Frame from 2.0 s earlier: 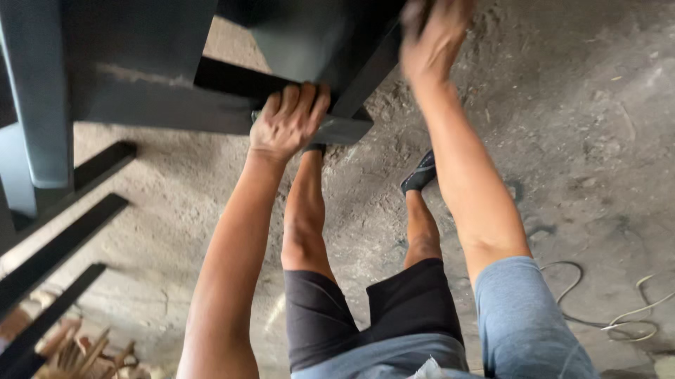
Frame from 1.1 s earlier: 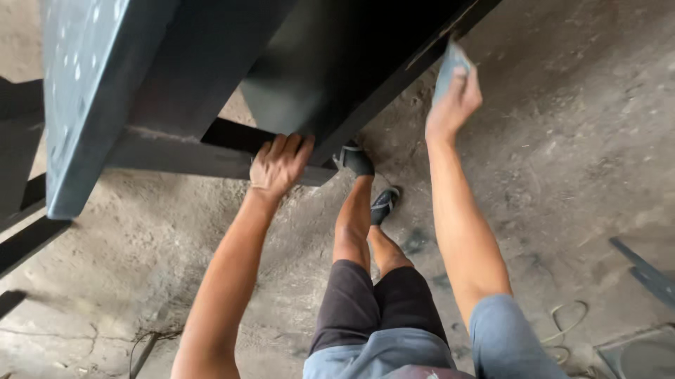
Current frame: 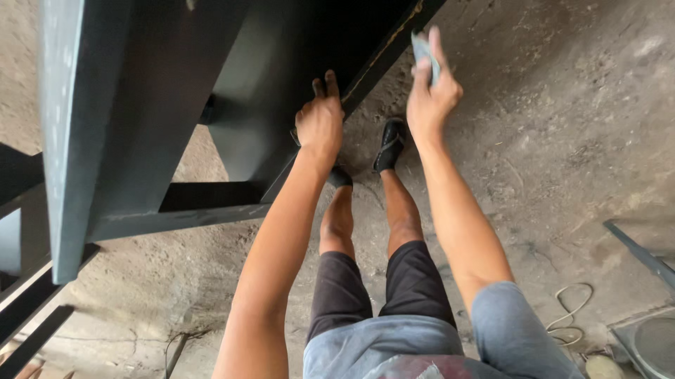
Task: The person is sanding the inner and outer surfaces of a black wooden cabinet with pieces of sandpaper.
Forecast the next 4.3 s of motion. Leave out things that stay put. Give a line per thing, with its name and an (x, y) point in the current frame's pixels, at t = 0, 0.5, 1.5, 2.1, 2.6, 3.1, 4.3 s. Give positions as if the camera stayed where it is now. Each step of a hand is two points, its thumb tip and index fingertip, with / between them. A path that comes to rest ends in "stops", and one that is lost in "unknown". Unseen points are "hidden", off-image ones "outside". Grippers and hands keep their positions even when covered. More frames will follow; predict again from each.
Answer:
folded gray sandpaper: (424, 55) (397, 44) (397, 68) outside (425, 101) (408, 186) (286, 225)
small yellow-backed sandpaper piece: (296, 137) (300, 139) (301, 136) (295, 140) (297, 139) (295, 130) (297, 237)
left hand: (337, 110)/(326, 72) (330, 110)/(322, 76) (329, 106)/(319, 77) (324, 113)/(317, 82) (324, 107)/(317, 80) (313, 94)/(308, 69) (288, 229)/(293, 220)
right hand: (425, 61)/(436, 34) (393, 48)/(415, 17) (393, 73)/(399, 38) (439, 9)/outside unknown

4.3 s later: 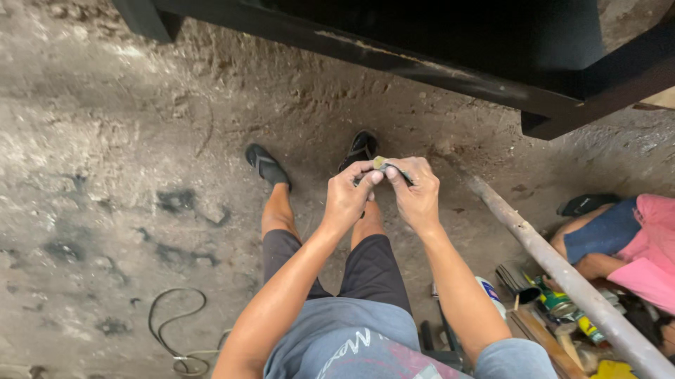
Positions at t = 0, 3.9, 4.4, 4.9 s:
folded gray sandpaper: (384, 168) (345, 37) (482, 73) (441, 58)
right hand: (389, 169)/(390, 162) (381, 44)/(382, 39) (472, 77)/(479, 68) (446, 72)/(461, 70)

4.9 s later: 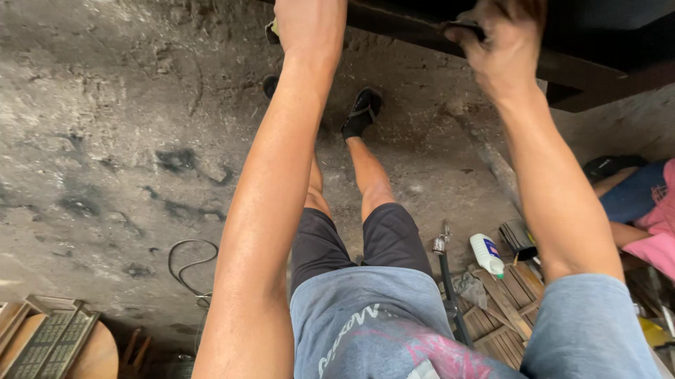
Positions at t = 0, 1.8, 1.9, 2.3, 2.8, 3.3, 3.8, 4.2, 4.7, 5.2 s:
folded gray sandpaper: (466, 28) hidden hidden outside outside (306, 95) (258, 75) (260, 61) (417, 115) (417, 124)
right hand: (471, 45)/(490, 43) outside outside outside outside (310, 103)/(318, 76) (263, 88)/(283, 76) (268, 69)/(284, 66) (420, 112)/(432, 116) (425, 115)/(428, 115)

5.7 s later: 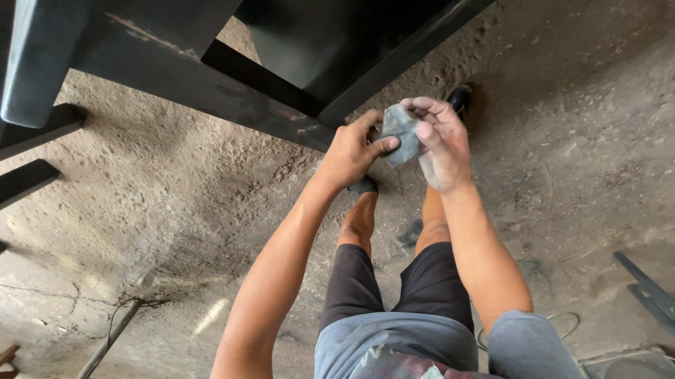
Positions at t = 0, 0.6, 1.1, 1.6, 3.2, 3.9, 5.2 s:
folded gray sandpaper: (401, 135) (496, 21) outside outside outside (531, 174) (594, 350)
small yellow-backed sandpaper piece: (371, 134) (271, 125) hidden hidden (346, 68) hidden hidden
left hand: (399, 139)/(389, 108) (324, 102)/(319, 78) (370, 69)/(354, 47) (372, 47)/(372, 48) (388, 27)/(376, 17) (335, 123)/(340, 89) (594, 348)/(572, 327)
right hand: (418, 128)/(418, 106) (492, 9)/outside outside outside outside (532, 183)/(531, 172) (619, 371)/(596, 333)

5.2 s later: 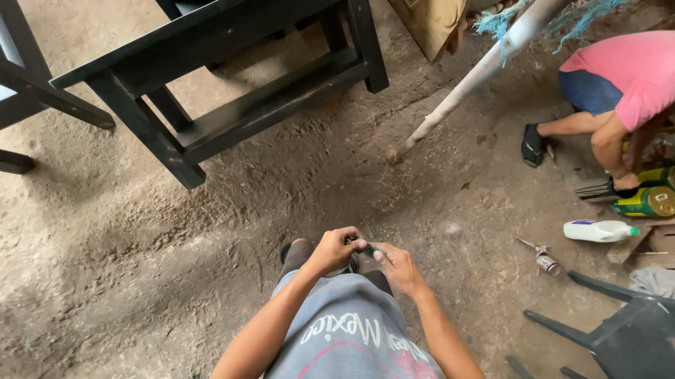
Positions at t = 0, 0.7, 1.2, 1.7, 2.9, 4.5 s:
folded gray sandpaper: (368, 249) (403, 211) (398, 139) (411, 66) (397, 68) (375, 81)
left hand: (365, 242)/(360, 241) (392, 204)/(384, 203) (391, 130)/(383, 130) (372, 78)/(361, 63) (369, 80)/(355, 67) (360, 69)/(354, 68)
right hand: (375, 251)/(370, 243) (391, 214)/(391, 212) (391, 143)/(390, 140) (402, 70)/(408, 65) (397, 75)/(399, 56) (372, 82)/(377, 69)

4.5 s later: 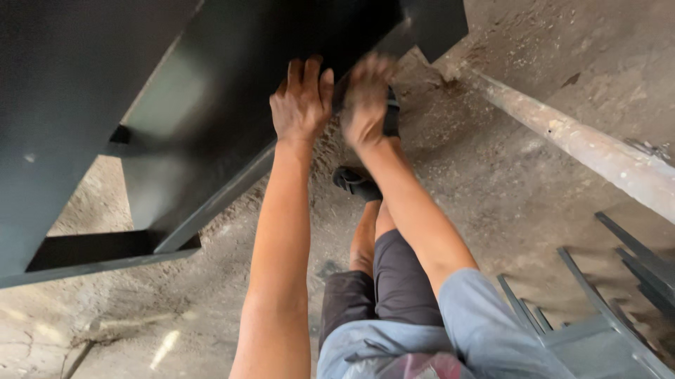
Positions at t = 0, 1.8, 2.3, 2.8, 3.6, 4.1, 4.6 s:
folded gray sandpaper: (367, 74) outside outside outside (152, 156) (94, 282) (136, 262)
right hand: (361, 73)/(366, 47) outside outside outside (168, 165)/(143, 162) (104, 273)/(89, 283) (145, 276)/(136, 255)

